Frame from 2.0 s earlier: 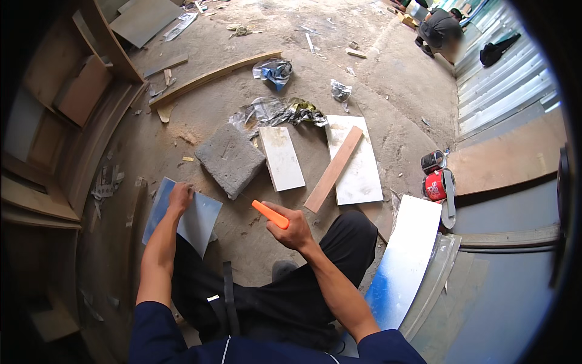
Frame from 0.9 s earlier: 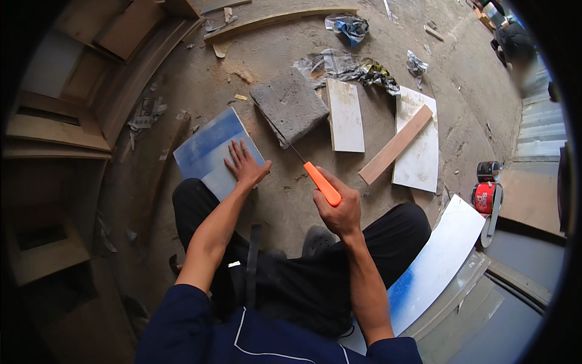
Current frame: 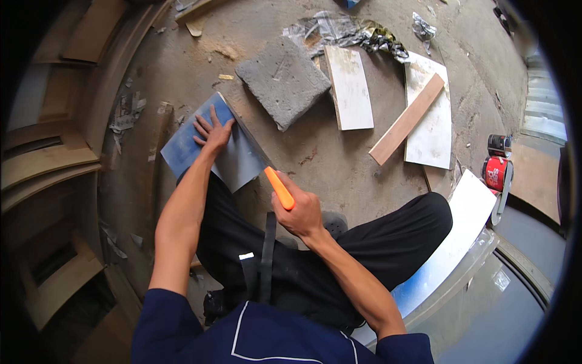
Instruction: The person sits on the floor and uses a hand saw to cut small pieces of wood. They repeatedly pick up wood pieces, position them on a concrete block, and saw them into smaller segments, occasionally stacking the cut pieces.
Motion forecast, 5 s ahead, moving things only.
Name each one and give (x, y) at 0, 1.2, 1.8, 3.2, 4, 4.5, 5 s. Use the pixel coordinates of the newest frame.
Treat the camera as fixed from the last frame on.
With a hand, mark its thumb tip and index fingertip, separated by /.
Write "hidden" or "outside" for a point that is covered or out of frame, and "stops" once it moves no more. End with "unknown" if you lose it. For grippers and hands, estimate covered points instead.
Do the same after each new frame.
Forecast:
hand saw with orange handle: (259, 155) (251, 154) (250, 143) (303, 138) (305, 125) (307, 135) (303, 136)
right hand: (277, 196)/(279, 172) (272, 193)/(270, 169) (272, 179)/(269, 157) (327, 175)/(326, 149) (331, 168)/(334, 143) (327, 171)/(329, 147) (322, 172)/(323, 148)

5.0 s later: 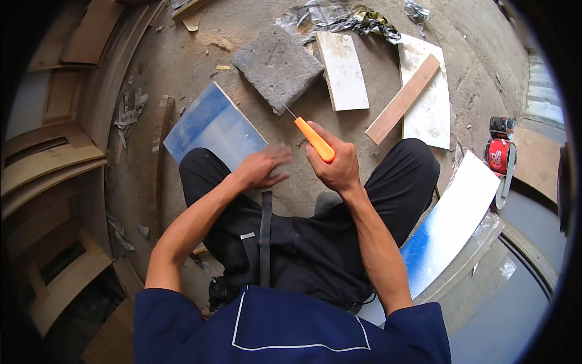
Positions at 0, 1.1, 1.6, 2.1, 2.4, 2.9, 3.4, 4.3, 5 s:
hand saw with orange handle: (292, 113) (289, 102) (295, 105) (240, 129) (238, 125) (239, 110) (240, 105) (248, 122) (297, 148)
left hand: (283, 183)/(288, 151) (278, 127)/(273, 107) (260, 98)/(243, 86) (232, 104)/(207, 98) (231, 106)/(205, 99) unknown
right hand: (312, 147)/(313, 124) (323, 143)/(325, 118) (329, 149)/(332, 127) (260, 156)/(265, 138) (257, 155)/(259, 136) (248, 146)/(247, 128) (247, 139)/(246, 123) (264, 156)/(258, 138) (321, 178)/(320, 157)

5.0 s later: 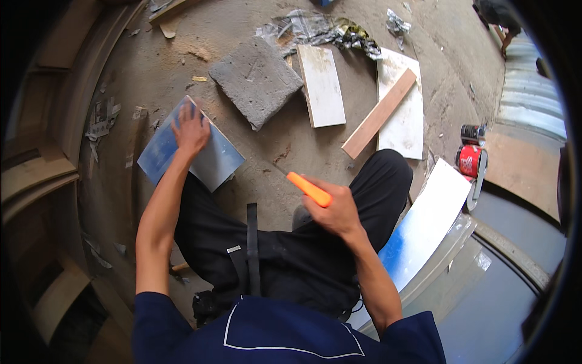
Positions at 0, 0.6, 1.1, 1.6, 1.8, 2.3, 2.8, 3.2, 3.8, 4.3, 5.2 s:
hand saw with orange handle: (283, 171) (265, 88) (260, 79) (266, 73) (267, 75) (244, 84) stops
square panel, blue on one side and white on the other: (192, 147) (192, 147) (203, 143) (202, 137) (197, 140) (155, 139) (154, 166) (129, 195) (142, 275) (128, 217) (161, 197)
left hand: (210, 121)/(198, 104) (261, 166)/(250, 165) (177, 158)/(159, 170) (155, 158)/(172, 169) (147, 164)/(171, 172) (114, 198)/(123, 176) (104, 211)/(117, 187) (97, 267)/(98, 236) (137, 341)/(137, 330) (165, 257)/(141, 258) (146, 243)/(128, 256)
right hand: (306, 199)/(303, 178) (303, 115)/(301, 87) (292, 107)/(269, 90) (297, 114)/(278, 87) (294, 109)/(279, 84) (187, 98)/(188, 100) (148, 96)/(140, 93) (129, 75)/(115, 95) (104, 245)/(119, 230) (100, 182)/(126, 165) (134, 164)/(157, 146)

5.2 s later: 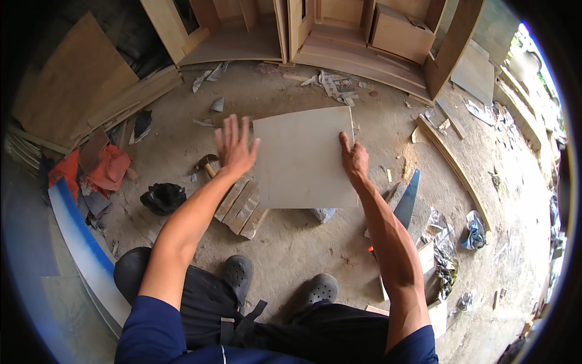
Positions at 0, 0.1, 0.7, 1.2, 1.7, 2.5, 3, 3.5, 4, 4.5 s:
square panel, blue on one side and white on the other: (305, 158) (306, 175) (332, 192) (328, 186) (276, 167) (264, 145) (266, 147) stops
bunch of short wooden blocks: (237, 204) (237, 204) (253, 207) (243, 205) (238, 209) (248, 206) (255, 209) (262, 224) (270, 229) (271, 228)
short brown wooden block: (255, 219) (255, 219) (255, 219) (255, 219) (255, 219) (266, 215) (271, 215) (284, 220) (291, 225) (296, 228)
left hand: (262, 141)/(248, 119) (305, 157)/(302, 128) (248, 184)/(242, 184) (262, 199)/(248, 189) (256, 234)/(228, 211) (247, 223)/(223, 214) (253, 223)/(227, 212) (266, 230)/(245, 218) (276, 211)/(256, 202) (276, 223)/(266, 207)
right hand: (343, 134)/(349, 153) (335, 143)/(344, 160) (375, 162)/(377, 179) (379, 169)/(378, 186) (320, 158)/(316, 173) (285, 153)/(289, 157) (292, 152)/(294, 154) (276, 213)/(291, 193) (283, 229)/(297, 214) (290, 231)/(295, 213)

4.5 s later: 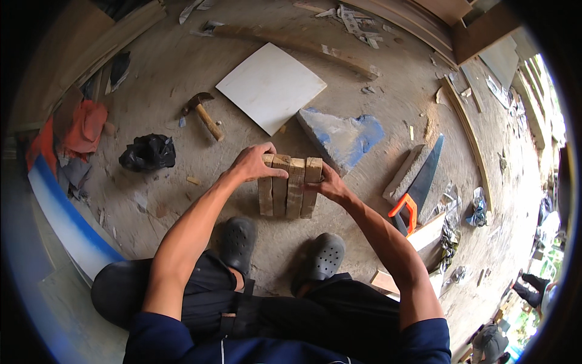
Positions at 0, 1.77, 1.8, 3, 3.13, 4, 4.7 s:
bunch of short wooden blocks: (281, 186) (284, 196) (284, 197) (289, 183) (291, 183) (250, 179) (249, 181)
short brown wooden block: (311, 187) (318, 190) (317, 190) (326, 177) (327, 177) (343, 157) (347, 104)
left hand: (285, 177)/(271, 156) (295, 174)/(290, 165) (295, 175)/(290, 165) (305, 145)/(296, 146) (307, 145)/(296, 146) (251, 150)/(240, 157) (289, 96)/(308, 95)
right hand: (302, 187)/(306, 163) (303, 171)/(302, 162) (303, 172)/(302, 163) (310, 142)/(307, 142) (311, 141)/(308, 142) (349, 112)/(338, 125) (399, 97)/(391, 102)

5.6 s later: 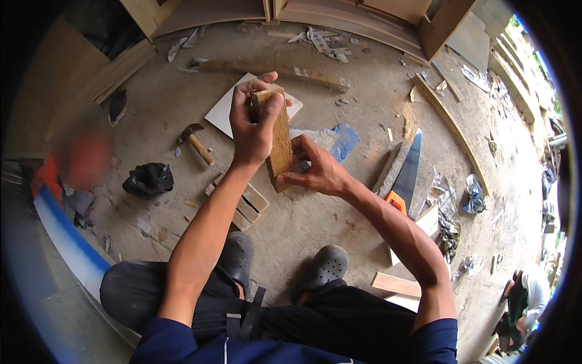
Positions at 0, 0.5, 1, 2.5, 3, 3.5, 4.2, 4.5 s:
hand saw with orange handle: (406, 182) (406, 182) (406, 182) (406, 182) (404, 182) (400, 190) (426, 200) (417, 200)
short brown wooden block: (277, 138) (284, 87) (301, 88) (336, 162) (321, 161) (322, 164) (325, 155) (329, 158)
left hand: (275, 99)/(266, 88) (307, 103)/(267, 44) (344, 73)/(317, 60) (348, 153)/(343, 145) (344, 157)/(339, 156) (347, 177)/(349, 162) (343, 170)/(347, 162) (347, 172)/(351, 159)
right hand: (281, 179)/(288, 149) (297, 108)/(291, 60) (341, 47)/(339, 45) (357, 163)/(352, 161) (373, 210)/(385, 203) (373, 226)/(379, 224) (416, 218)/(415, 235) (405, 220)/(401, 238)

